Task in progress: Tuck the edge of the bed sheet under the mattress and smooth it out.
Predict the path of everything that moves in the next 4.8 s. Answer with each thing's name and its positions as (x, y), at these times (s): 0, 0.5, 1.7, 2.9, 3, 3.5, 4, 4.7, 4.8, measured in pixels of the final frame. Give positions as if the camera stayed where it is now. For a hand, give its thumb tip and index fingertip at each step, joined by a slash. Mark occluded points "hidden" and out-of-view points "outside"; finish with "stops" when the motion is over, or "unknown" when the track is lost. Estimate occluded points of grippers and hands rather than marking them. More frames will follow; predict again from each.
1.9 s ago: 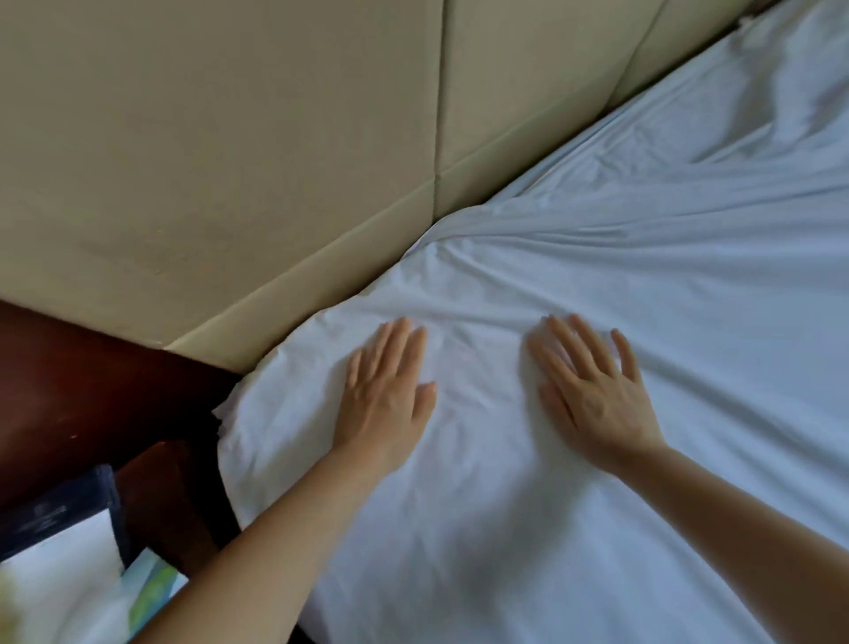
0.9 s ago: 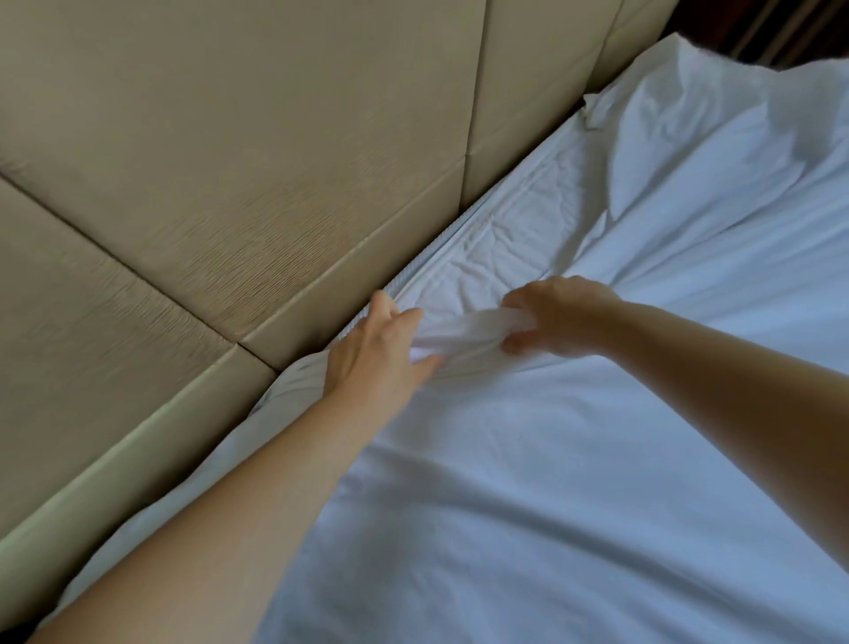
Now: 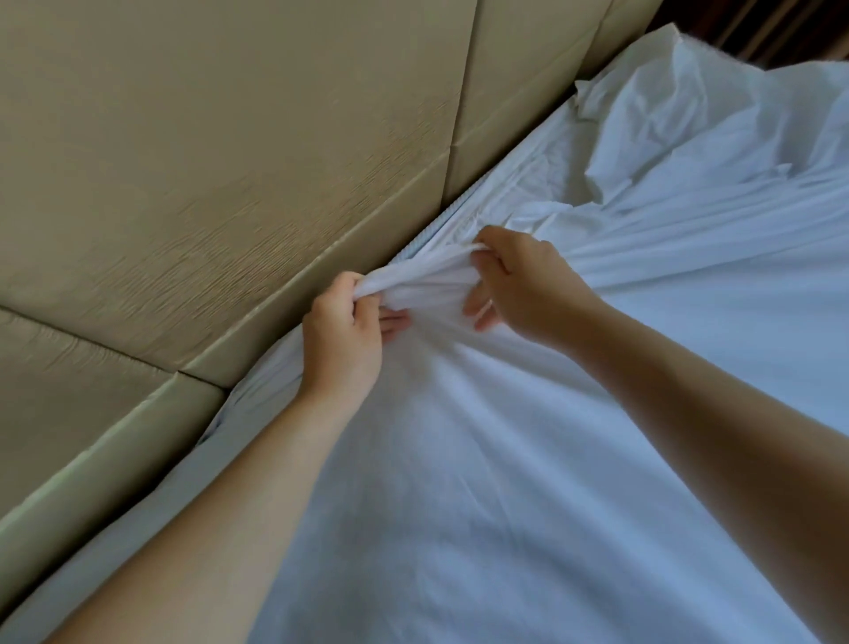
white bed sheet: (544, 392) (526, 378) (518, 347) (506, 398) (514, 403) (575, 337) stops
left hand: (360, 290)/(387, 300) (386, 296)/(377, 240) (342, 357)/(332, 332) (267, 454)/(247, 428) (288, 488)/(271, 432) (451, 399)/(449, 346) (464, 353)/(454, 299) stops
right hand: (482, 249)/(476, 275) (445, 221)/(432, 222) (375, 288)/(390, 286) (381, 431)/(385, 379) (387, 448)/(393, 394) (495, 446)/(496, 387) (536, 413)/(540, 358) (529, 355)/(534, 364) (531, 355)/(534, 366)

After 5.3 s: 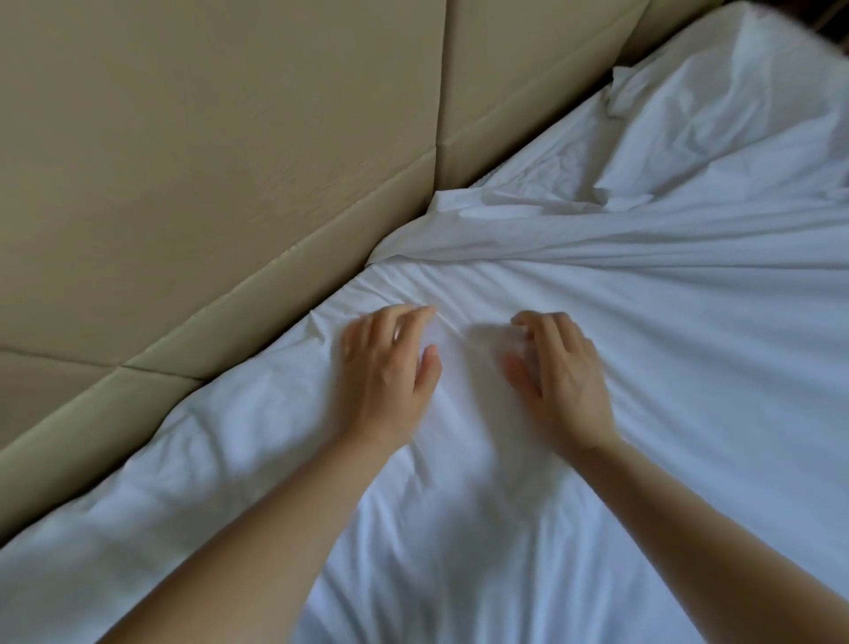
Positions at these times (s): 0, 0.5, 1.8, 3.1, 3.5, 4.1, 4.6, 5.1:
white bed sheet: (544, 305) (657, 310) (653, 297) (574, 304) (555, 310) (571, 314) (574, 309) (613, 317)
left hand: (430, 345)/(429, 312) (534, 232)/(489, 149) (495, 172)/(506, 167) (465, 249)/(447, 208) (498, 246)/(449, 212) (461, 211)/(457, 229) (455, 229)/(432, 247) (453, 221)/(437, 228)
right hand: (506, 354)/(511, 324) (563, 250)/(570, 179) (593, 150)/(592, 160) (512, 177)/(510, 151) (531, 192)/(526, 147) (486, 202)/(467, 192) (470, 183)/(474, 198) (568, 207)/(559, 187)

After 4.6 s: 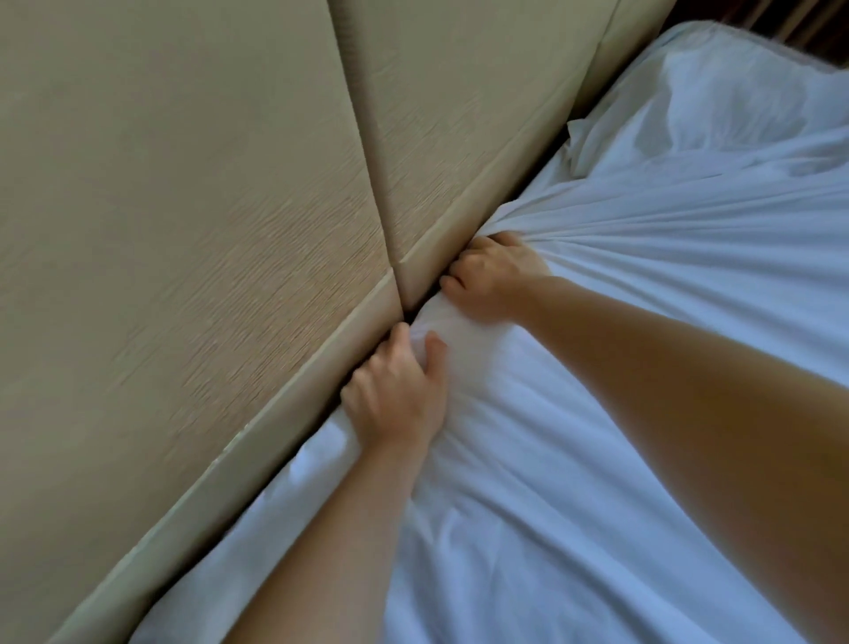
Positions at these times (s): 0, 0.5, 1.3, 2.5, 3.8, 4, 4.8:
white bed sheet: (584, 398) (631, 407) (739, 316) (815, 235) outside outside (842, 130)
left hand: (431, 335)/(409, 350) (426, 330)/(410, 328) (623, 245)/(603, 184) (658, 137)/(627, 183) (718, 55)/(674, 103) outside outside
right hand: (438, 270)/(446, 278) (553, 287)/(538, 261) (762, 203)/(771, 172) (732, 198)/(735, 216) (773, 160)/(786, 141) (819, 90)/outside outside

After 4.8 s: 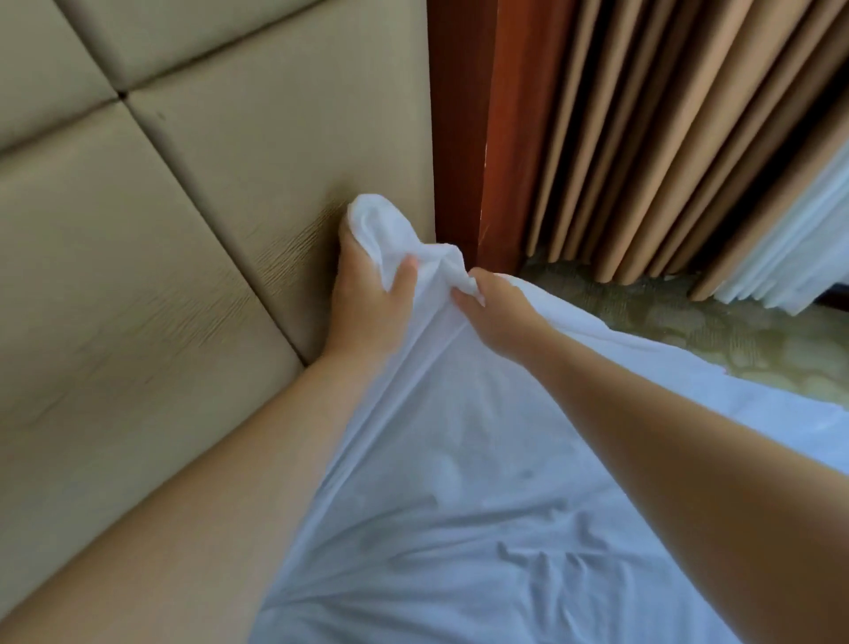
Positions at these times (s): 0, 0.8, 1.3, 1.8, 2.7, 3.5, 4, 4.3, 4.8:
white bed sheet: (504, 471) (545, 501) (520, 497) (510, 468) (497, 514) (448, 589) (438, 522) (444, 550) (490, 515)
left hand: (412, 242)/(380, 224) (447, 416)/(389, 356) (402, 356)/(413, 374) (413, 343)/(392, 331) (403, 452)/(389, 413) (303, 586)/(287, 561) (287, 551)/(302, 563) (274, 574)/(287, 543) (396, 467)/(390, 420)
right hand: (455, 287)/(460, 300) (510, 380)/(550, 338) (527, 343)/(521, 368) (512, 328)/(511, 346) (449, 408)/(451, 371) (324, 540)/(326, 507) (301, 496)/(319, 492) (322, 515)/(323, 496) (472, 372)/(472, 338)

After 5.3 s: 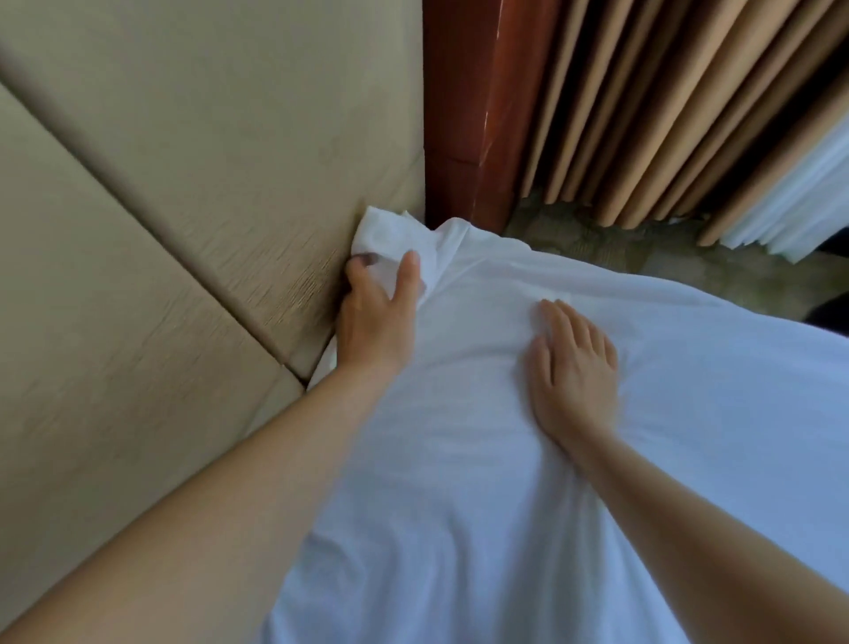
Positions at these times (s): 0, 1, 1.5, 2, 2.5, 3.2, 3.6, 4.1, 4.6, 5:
white bed sheet: (531, 445) (559, 412) (510, 405) (493, 405) (494, 404) (500, 390) (536, 384) (523, 379) (523, 386) (519, 371)
left hand: (414, 251)/(376, 257) (442, 361)/(440, 367) (438, 354)/(397, 342) (442, 347)/(404, 305) (435, 322)/(397, 284) (429, 312)/(397, 278) (425, 299)/(396, 285) (433, 301)/(406, 257) (430, 304)/(410, 274) (431, 305)/(411, 273)
right hand: (543, 339)/(546, 302) (547, 309)/(551, 281) (415, 268)/(416, 245) (444, 212)/(436, 209) (405, 249)/(413, 225) (418, 235)/(425, 227) (482, 251)/(500, 255) (492, 204)/(491, 206) (486, 239)/(486, 241) (437, 234)/(426, 216)

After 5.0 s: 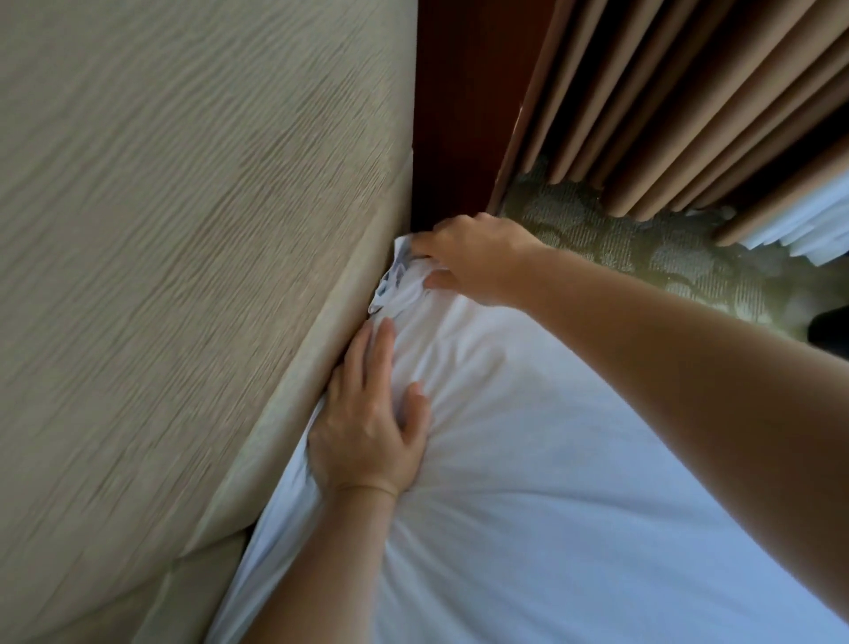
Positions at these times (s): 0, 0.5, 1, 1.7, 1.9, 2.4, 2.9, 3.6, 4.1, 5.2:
white bed sheet: (531, 478) (503, 480) (515, 481) (507, 477) (505, 483) (511, 460) (506, 458) (542, 533) outside outside
left hand: (415, 384)/(387, 326) (410, 381)/(391, 326) (420, 378)/(381, 332) (418, 373)/(382, 336) (418, 371)/(385, 340) (403, 356)/(383, 339) (399, 353)/(385, 333) (378, 341)/(373, 313) (278, 620)/(274, 537) (263, 640)/(283, 547)
right hand: (425, 269)/(411, 236) (420, 246)/(431, 232) (414, 302)/(403, 301) (404, 314)/(393, 314) (401, 311)/(376, 317) (392, 299)/(408, 316) (387, 291)/(400, 280) (415, 382)/(399, 324) (371, 577)/(357, 496) (345, 570)/(335, 486)

